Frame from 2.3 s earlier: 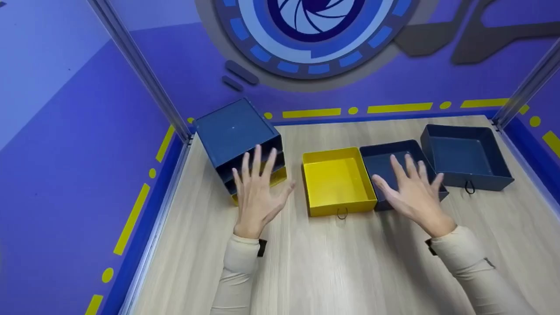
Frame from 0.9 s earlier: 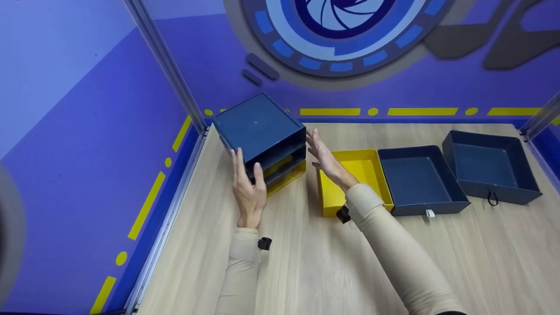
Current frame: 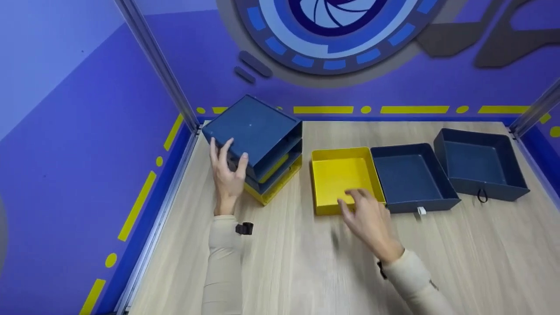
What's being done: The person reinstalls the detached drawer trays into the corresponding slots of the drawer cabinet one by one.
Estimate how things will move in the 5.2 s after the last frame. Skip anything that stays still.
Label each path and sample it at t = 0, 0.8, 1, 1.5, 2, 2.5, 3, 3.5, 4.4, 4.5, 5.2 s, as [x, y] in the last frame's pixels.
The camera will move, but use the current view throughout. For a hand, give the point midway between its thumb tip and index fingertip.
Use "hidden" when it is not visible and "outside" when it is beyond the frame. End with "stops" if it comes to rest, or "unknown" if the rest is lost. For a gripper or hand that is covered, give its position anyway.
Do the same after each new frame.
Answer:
yellow drawer tray: [346, 179] [344, 187] [339, 193] [312, 204] [305, 200] [304, 199] [300, 196] [296, 194] [288, 189] [287, 188] [282, 185]
right hand: [344, 199] [353, 213] [354, 221] [338, 227] [332, 220] [327, 221] [322, 221] [316, 216] [304, 209] [302, 207] [289, 198]

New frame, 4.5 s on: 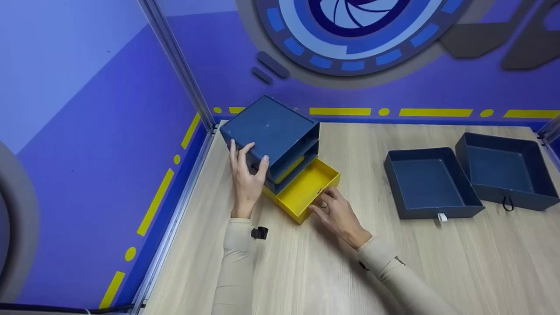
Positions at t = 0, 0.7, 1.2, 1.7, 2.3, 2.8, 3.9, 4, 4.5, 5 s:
yellow drawer tray: [304, 189] [298, 185] [293, 183] [293, 178] [308, 182] stops
blue drawer tray with white tab: [431, 184] [431, 184] [431, 184] [431, 184] [431, 184] [431, 184] [415, 184] [406, 181] [353, 187] [334, 191]
right hand: [317, 209] [304, 199] [301, 195] [298, 192] [322, 188] [412, 193] [419, 212] [411, 214] [368, 224] [350, 228]

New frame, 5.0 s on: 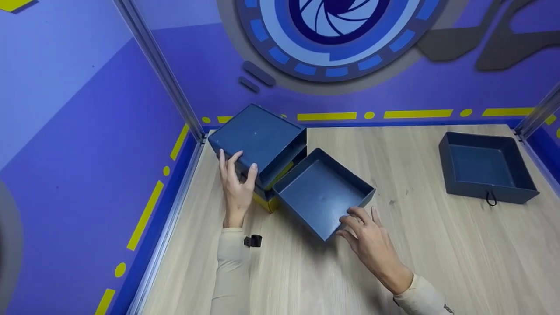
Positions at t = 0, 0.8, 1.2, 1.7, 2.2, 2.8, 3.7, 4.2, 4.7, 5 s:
blue drawer tray with white tab: [324, 194] [316, 198] [316, 195] [313, 193] [306, 188] [305, 188] [301, 184] [297, 182] [293, 178] [290, 177]
right hand: [341, 230] [339, 231] [341, 226] [337, 224] [328, 215] [330, 211] [321, 205] [315, 202] [306, 195] [300, 192]

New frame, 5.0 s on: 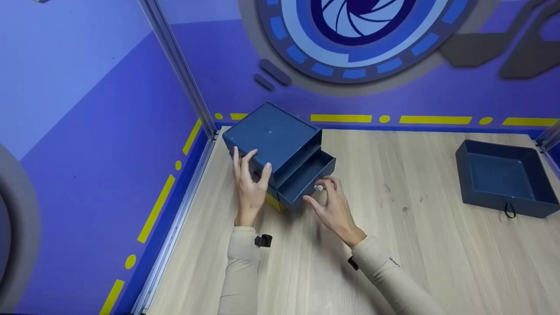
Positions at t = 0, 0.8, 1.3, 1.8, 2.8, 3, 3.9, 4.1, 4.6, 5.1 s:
blue drawer tray with black loop: [507, 179] [507, 179] [507, 179] [507, 179] [507, 179] [507, 179] [506, 176] [504, 178] [501, 176] [462, 162]
right hand: [312, 194] [301, 187] [300, 185] [348, 188] [507, 202] [508, 205] [507, 203] [508, 204] [506, 204] [470, 198]

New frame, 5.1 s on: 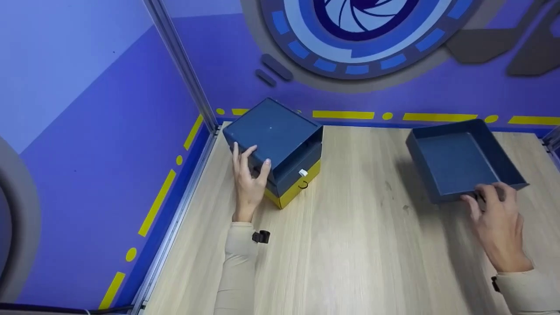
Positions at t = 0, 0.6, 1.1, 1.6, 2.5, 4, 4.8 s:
blue drawer tray with black loop: [464, 162] [402, 165] [356, 179] [329, 182] [324, 177] [317, 169] [308, 162]
right hand: [472, 197] [422, 205] [384, 216] [358, 217] [353, 213] [335, 194] [319, 180]

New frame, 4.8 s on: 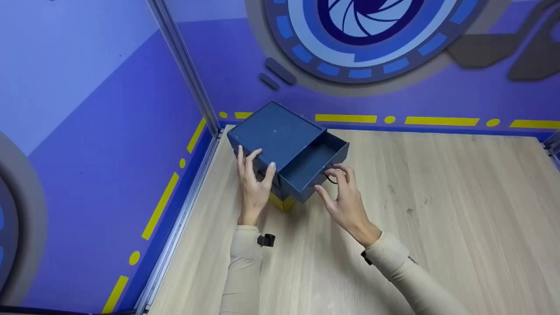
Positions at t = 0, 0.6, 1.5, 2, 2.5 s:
blue and yellow drawer cabinet: [277, 149] [278, 150] [278, 151] [278, 152] [310, 153]
yellow drawer tray: [286, 204] [286, 204] [286, 204] [293, 194] [318, 198]
blue drawer tray with white tab: [283, 194] [283, 194] [283, 194] [292, 183] [319, 186]
blue drawer tray with black loop: [312, 165] [306, 163] [301, 164] [303, 163] [320, 170]
left hand: [272, 160] [272, 160] [262, 159] [268, 167] [285, 161]
right hand: [323, 183] [309, 176] [320, 150] [324, 131] [351, 145]

